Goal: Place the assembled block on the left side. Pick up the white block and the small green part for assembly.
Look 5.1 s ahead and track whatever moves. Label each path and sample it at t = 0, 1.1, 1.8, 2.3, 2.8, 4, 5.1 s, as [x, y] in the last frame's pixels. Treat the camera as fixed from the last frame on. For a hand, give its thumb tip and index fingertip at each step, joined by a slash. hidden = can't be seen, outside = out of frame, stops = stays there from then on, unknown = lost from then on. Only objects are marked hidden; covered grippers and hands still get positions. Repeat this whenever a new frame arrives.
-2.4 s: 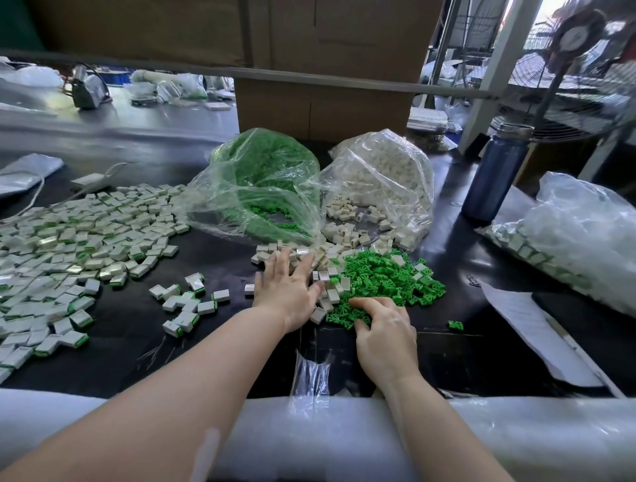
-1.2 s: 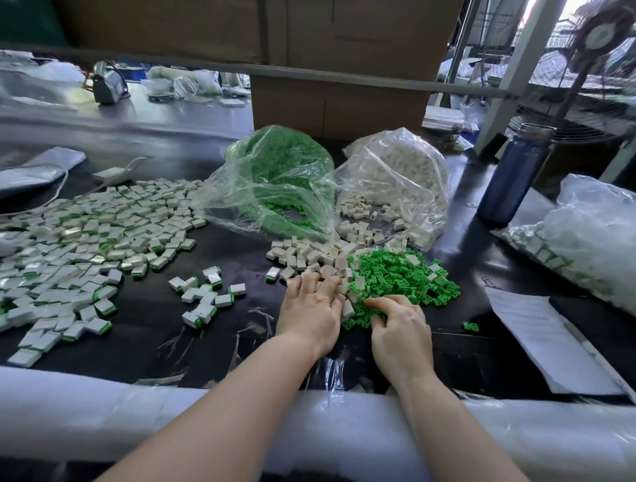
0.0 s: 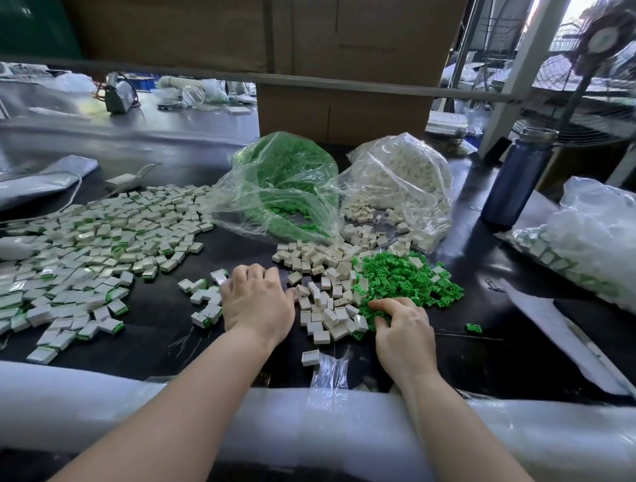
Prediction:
small white block: hidden hidden [329, 307] [330, 305] [333, 316] [345, 312] [345, 319]
left hand: [294, 280]/[275, 268] [359, 323]/[354, 317] [335, 313]/[335, 295] [336, 311]/[337, 297] [341, 319]/[343, 311] [345, 323]/[344, 310] [348, 324]/[348, 313]
right hand: [379, 313]/[366, 300] [401, 309]/[391, 294] [386, 311]/[385, 306] [392, 312]/[381, 303] [370, 312]/[373, 314] [354, 314]/[353, 306] [348, 319]/[348, 317]

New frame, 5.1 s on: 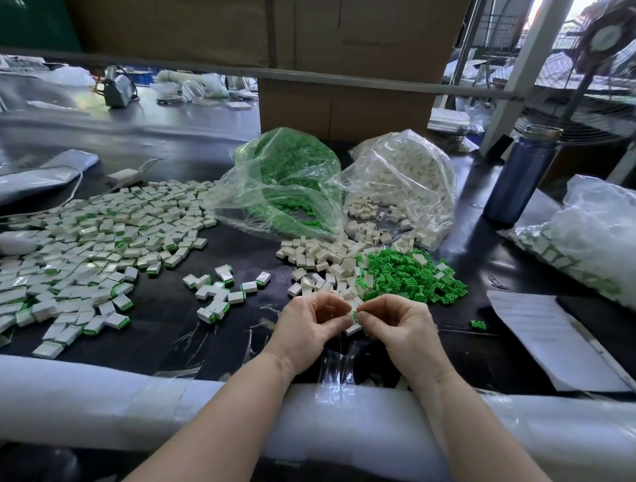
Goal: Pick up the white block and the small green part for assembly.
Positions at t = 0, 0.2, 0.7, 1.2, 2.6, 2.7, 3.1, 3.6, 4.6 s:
small green plastic part: [357, 315] [355, 314] [355, 314] [360, 308] [365, 305] [360, 309] [357, 315] [358, 324] [360, 311]
left hand: [354, 320]/[354, 309] [354, 320]/[356, 312] [353, 315]/[357, 310] [349, 312]/[352, 306] [351, 311]/[358, 305] [352, 314]/[356, 305] [352, 317]/[356, 309] [354, 323]/[361, 320] [354, 310]/[357, 311]
right hand: [354, 315]/[355, 313] [354, 317]/[354, 317] [355, 316]/[353, 313] [358, 311]/[354, 301] [366, 307]/[368, 304] [362, 310]/[363, 307] [356, 316]/[356, 316] [355, 326]/[362, 319] [360, 312]/[360, 314]

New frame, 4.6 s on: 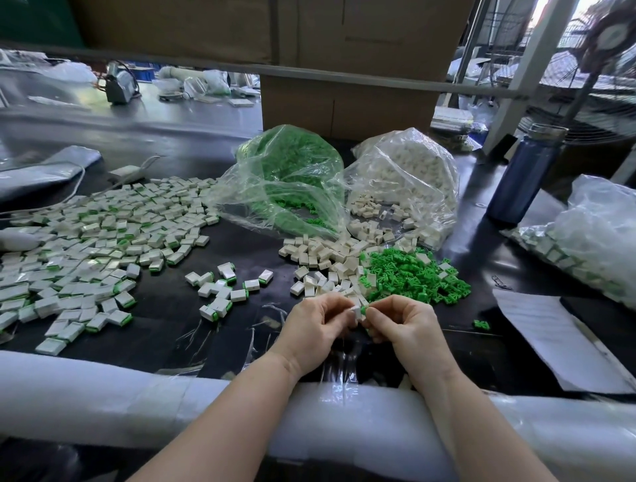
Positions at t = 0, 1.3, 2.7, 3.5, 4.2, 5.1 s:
left hand: [357, 309]/[360, 311] [357, 314]/[362, 311] [364, 324]/[373, 316] [368, 333]/[383, 330] [361, 329]/[375, 323] [367, 327]/[377, 323]
right hand: [363, 311]/[363, 313] [357, 315]/[361, 321] [352, 314]/[346, 321] [355, 316]/[348, 326] stops

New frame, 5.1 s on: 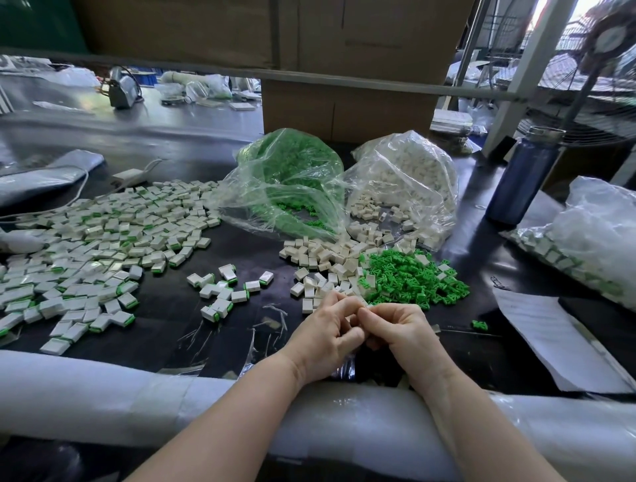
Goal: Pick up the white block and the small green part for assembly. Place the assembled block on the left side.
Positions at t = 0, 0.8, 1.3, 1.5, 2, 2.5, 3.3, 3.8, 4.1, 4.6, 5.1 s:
small white block: hidden [346, 298] [311, 294] [297, 293] [265, 290] stops
small green plastic part: hidden [350, 298] [317, 295] [305, 294] [274, 291] stops
small white block: hidden hidden hidden hidden hidden [350, 320] [349, 308] [348, 308] [350, 306] [357, 316] [357, 326]
small green plastic part: hidden hidden [383, 325] [383, 325] [379, 324] [378, 316] [376, 301] [371, 308] [361, 311] [362, 316] hidden
left hand: [366, 327]/[376, 322] [348, 298]/[349, 291] [276, 290]/[265, 272] [289, 295]/[275, 279] [351, 306]/[346, 300] [354, 311]/[354, 304] [351, 306]/[357, 300] [348, 306]/[359, 297] [346, 305]/[353, 298] [354, 311]/[360, 308] [355, 320]/[365, 322]
right hand: [353, 310]/[348, 325] [372, 300]/[374, 305] [392, 303]/[392, 307] [388, 309]/[386, 310] [382, 317]/[379, 317] [385, 308]/[388, 305] [376, 301]/[376, 299] [372, 309]/[370, 311] [361, 314]/[359, 311] [360, 314]/[360, 310] [357, 324]/[365, 318]

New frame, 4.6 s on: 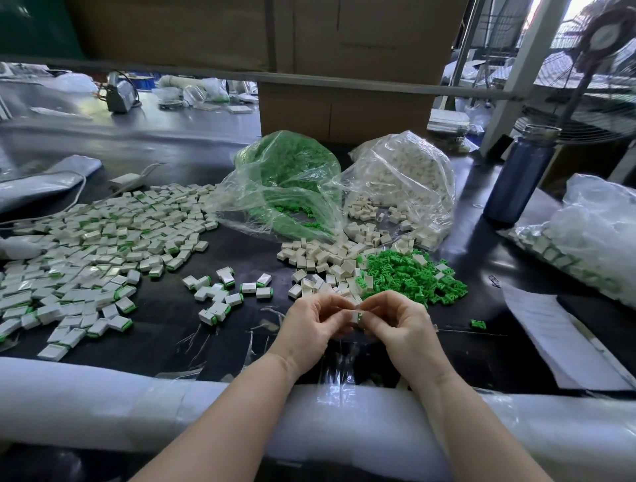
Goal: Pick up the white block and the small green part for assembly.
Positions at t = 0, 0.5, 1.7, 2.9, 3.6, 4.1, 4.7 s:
left hand: [351, 312]/[358, 309] [353, 321]/[363, 323] [353, 310]/[357, 316] [358, 315]/[360, 310] [353, 313]/[359, 316] [358, 322]/[358, 309] [355, 314]/[359, 321]
right hand: [358, 315]/[358, 311] [355, 325]/[363, 319] [358, 310]/[356, 318] [360, 305]/[357, 313] [353, 316]/[355, 325] [357, 312]/[358, 312] [355, 314]/[354, 324]

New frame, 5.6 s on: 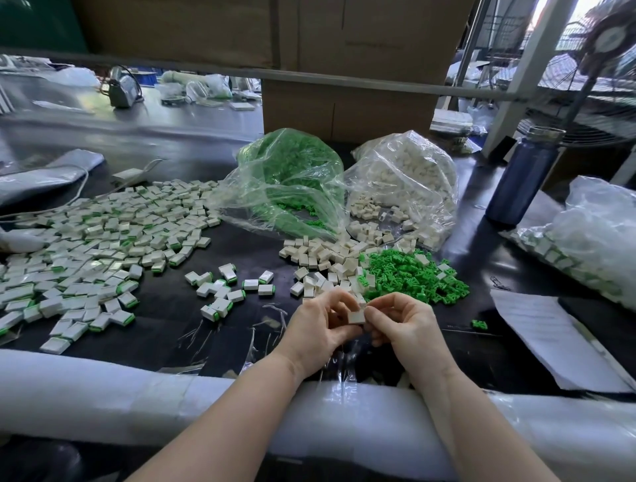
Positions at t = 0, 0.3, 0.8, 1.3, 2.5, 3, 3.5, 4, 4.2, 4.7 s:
left hand: [364, 326]/[361, 309] [357, 310]/[362, 314] [357, 320]/[361, 325] [362, 317]/[367, 313] [361, 325]/[375, 317] [363, 330]/[373, 321] [366, 331]/[372, 323] stops
right hand: [362, 310]/[363, 312] [360, 312]/[361, 316] [356, 320]/[359, 328] [353, 316]/[360, 319] [350, 314]/[342, 325] [352, 315]/[343, 327] stops

